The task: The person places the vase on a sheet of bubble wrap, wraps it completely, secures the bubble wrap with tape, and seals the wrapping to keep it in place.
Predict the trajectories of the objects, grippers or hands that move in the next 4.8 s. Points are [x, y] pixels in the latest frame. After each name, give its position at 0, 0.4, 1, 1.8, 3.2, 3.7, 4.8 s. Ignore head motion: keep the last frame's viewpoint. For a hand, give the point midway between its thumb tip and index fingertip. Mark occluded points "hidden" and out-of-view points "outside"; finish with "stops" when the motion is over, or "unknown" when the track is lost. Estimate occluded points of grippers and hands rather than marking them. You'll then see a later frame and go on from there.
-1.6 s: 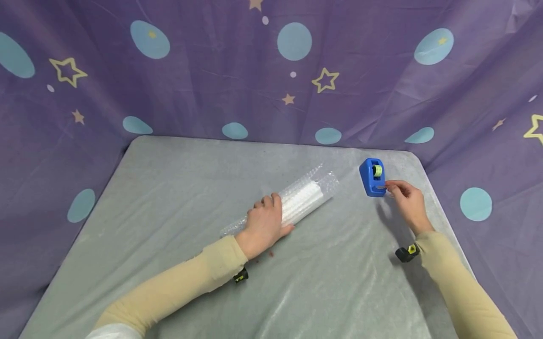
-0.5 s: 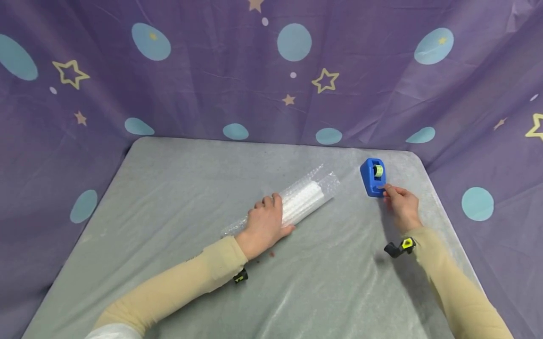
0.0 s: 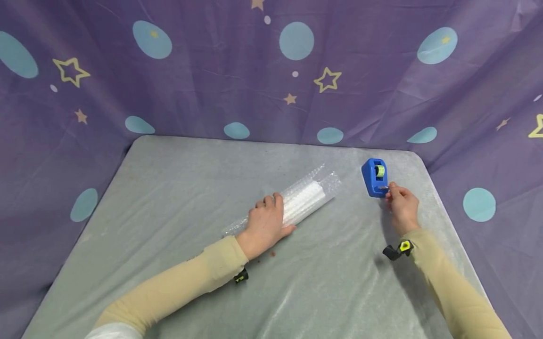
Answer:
strip of clear tape: [387, 189] [388, 189] [384, 189] [382, 192] [363, 191] [344, 186] [299, 187]
right hand: [384, 185] [385, 184] [381, 190] [377, 192] [359, 194] [340, 188] [295, 186]

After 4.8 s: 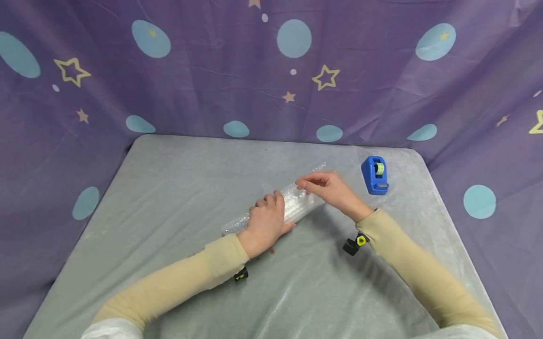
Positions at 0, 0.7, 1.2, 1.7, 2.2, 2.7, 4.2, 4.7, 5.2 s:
strip of clear tape: [298, 185] [298, 193] [296, 193] [298, 196] hidden hidden hidden hidden hidden
left hand: [279, 208] [280, 208] [279, 208] [279, 207] [280, 208] [279, 207] [281, 202] [267, 204] [262, 206]
right hand: [293, 184] [292, 195] [292, 194] [298, 199] [302, 203] [303, 211] [319, 208] [320, 212] [320, 214]

